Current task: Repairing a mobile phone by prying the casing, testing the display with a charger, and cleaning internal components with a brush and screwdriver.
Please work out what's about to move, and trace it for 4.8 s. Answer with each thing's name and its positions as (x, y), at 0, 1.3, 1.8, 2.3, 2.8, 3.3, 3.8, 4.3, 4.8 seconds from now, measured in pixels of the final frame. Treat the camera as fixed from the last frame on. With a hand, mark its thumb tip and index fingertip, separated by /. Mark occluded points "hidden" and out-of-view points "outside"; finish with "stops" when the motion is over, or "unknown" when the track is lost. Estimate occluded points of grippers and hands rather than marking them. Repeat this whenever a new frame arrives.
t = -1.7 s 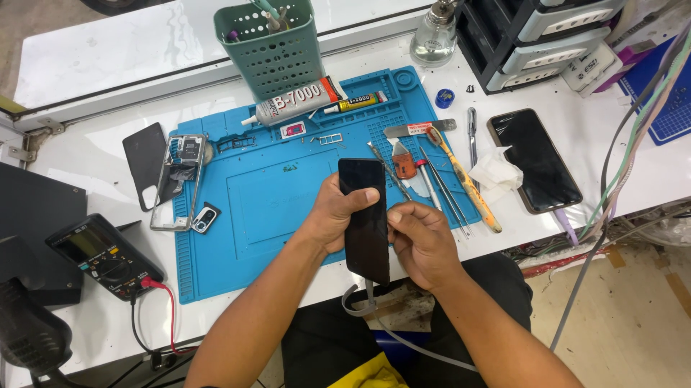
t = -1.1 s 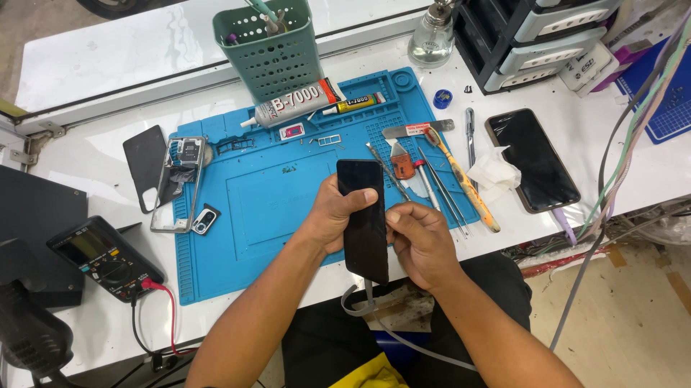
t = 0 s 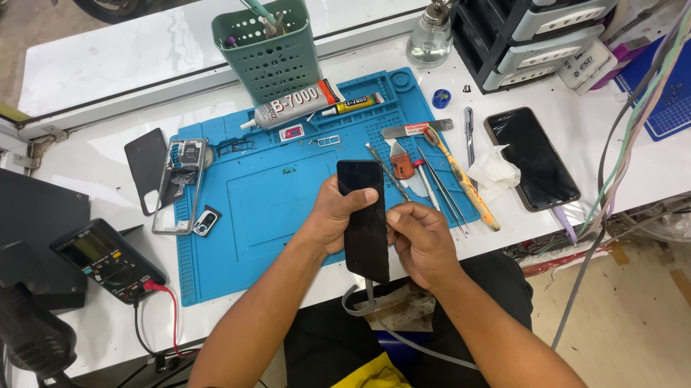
black Redmi phone with open back: (364, 221) (358, 205) (361, 193) (362, 191) (364, 194) (357, 194) (350, 191) stops
left hand: (378, 196)/(372, 183) (366, 177)/(358, 175) (350, 160)/(357, 167) (366, 170)/(383, 170) (357, 167)/(394, 171) (339, 162)/(387, 168) (329, 162)/(377, 168) stops
right hand: (391, 213)/(387, 222) (383, 217)/(377, 215) (384, 220)/(380, 200) (390, 216)/(383, 193) (390, 219)/(382, 197) (381, 219)/(375, 196) (500, 187)/(550, 163) (493, 194)/(537, 178) (484, 198)/(528, 174)

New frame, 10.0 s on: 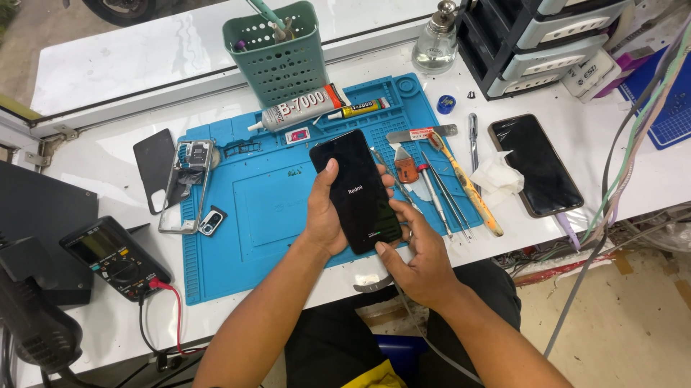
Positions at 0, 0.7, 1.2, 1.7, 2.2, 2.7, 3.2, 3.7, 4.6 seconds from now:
left hand: (333, 160)/(383, 166) (334, 160)/(383, 166) (334, 161)/(383, 166) (334, 161)/(384, 167) (337, 160)/(385, 167) (328, 160)/(385, 168) (321, 158)/(387, 169) (320, 160)/(387, 169) (314, 166)/(385, 170)
right hand: (380, 244)/(390, 202) (381, 244)/(391, 202) (382, 244)/(391, 202) (381, 245)/(391, 203) (384, 243)/(393, 202) (383, 245)/(393, 202) (383, 245)/(393, 203) (385, 247)/(394, 203) (401, 226)/(355, 224)

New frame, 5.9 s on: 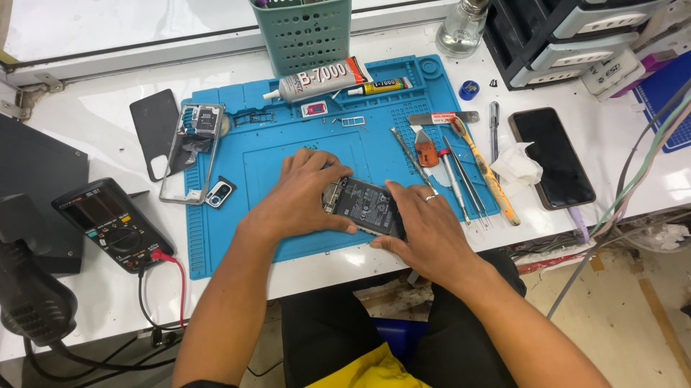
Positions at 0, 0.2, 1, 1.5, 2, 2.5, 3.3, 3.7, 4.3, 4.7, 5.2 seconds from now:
grey charging cable: (465, 328) (465, 328) (465, 328) (422, 264) (418, 268) (417, 270) (430, 265) (411, 304) (485, 342) stops
left hand: (350, 233)/(349, 176) (356, 231)/(352, 178) (339, 180)/(340, 178) (332, 174)/(330, 169) (329, 163)/(315, 165) (332, 163)/(317, 167) (325, 166)/(318, 171) (333, 180)/(338, 175) (371, 230)/(369, 183) (376, 246)/(377, 189) (377, 243)/(376, 186)
right hand: (378, 241)/(388, 182) (375, 244)/(390, 183) (410, 243)/(424, 187) (416, 230)/(411, 216) (410, 232)/(408, 223) (408, 232)/(409, 227) (413, 270)/(416, 270) (403, 315)/(398, 292) (444, 273)/(441, 249) (503, 193)/(499, 187) (496, 183)/(503, 189)

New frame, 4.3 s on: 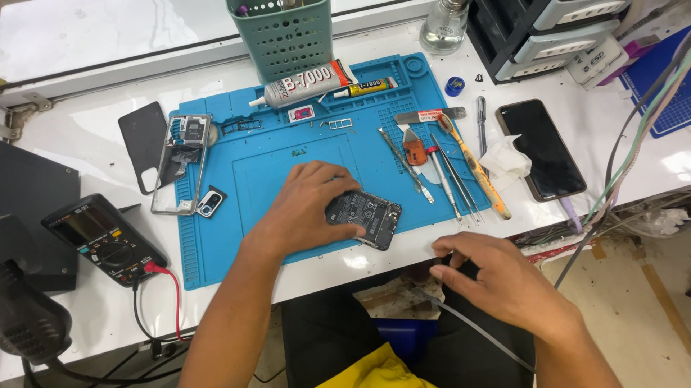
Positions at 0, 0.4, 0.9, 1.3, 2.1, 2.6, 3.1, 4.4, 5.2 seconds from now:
yellow-orange toothbrush: (475, 165) (471, 161) (474, 159) (500, 117) (507, 14) (505, 8) (503, 9) outside (511, 3)
left hand: (363, 233)/(359, 186) (369, 248)/(367, 191) stops
right hand: (436, 272)/(433, 248) (492, 189)/(488, 183) (485, 179)/(493, 185) (502, 141)/(523, 133) (544, 45)/(524, 41) (513, 22)/(525, 22) (515, 23)/(516, 20) outside (519, 24)/(514, 5)

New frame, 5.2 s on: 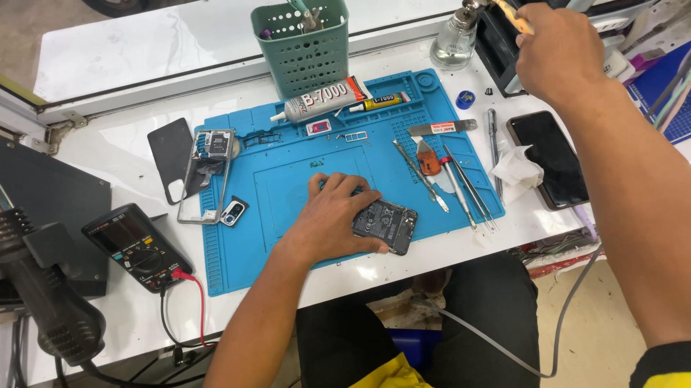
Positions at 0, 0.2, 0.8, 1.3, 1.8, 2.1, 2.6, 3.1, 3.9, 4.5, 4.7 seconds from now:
yellow-orange toothbrush: (518, 22) (516, 31) (460, 225) (453, 230) (455, 224) (452, 229) (447, 212) (390, 209) (383, 215) (387, 207) (384, 215)
left hand: (387, 253)/(381, 198) (391, 256)/(388, 199) (396, 258)/(397, 212) (394, 256)/(396, 215) (395, 255)/(396, 213) (394, 255)/(397, 213) (351, 193)/(354, 183) (318, 184)/(330, 179) (314, 187)/(328, 182) stops
right hand: (527, 41)/(521, 24) (524, 52)/(521, 17) (501, 250)/(475, 224) (496, 255)/(468, 226) (498, 251)/(470, 223) (495, 253)/(467, 225) (487, 239)/(463, 214) (421, 224)/(401, 213) (412, 225)/(391, 213) stops

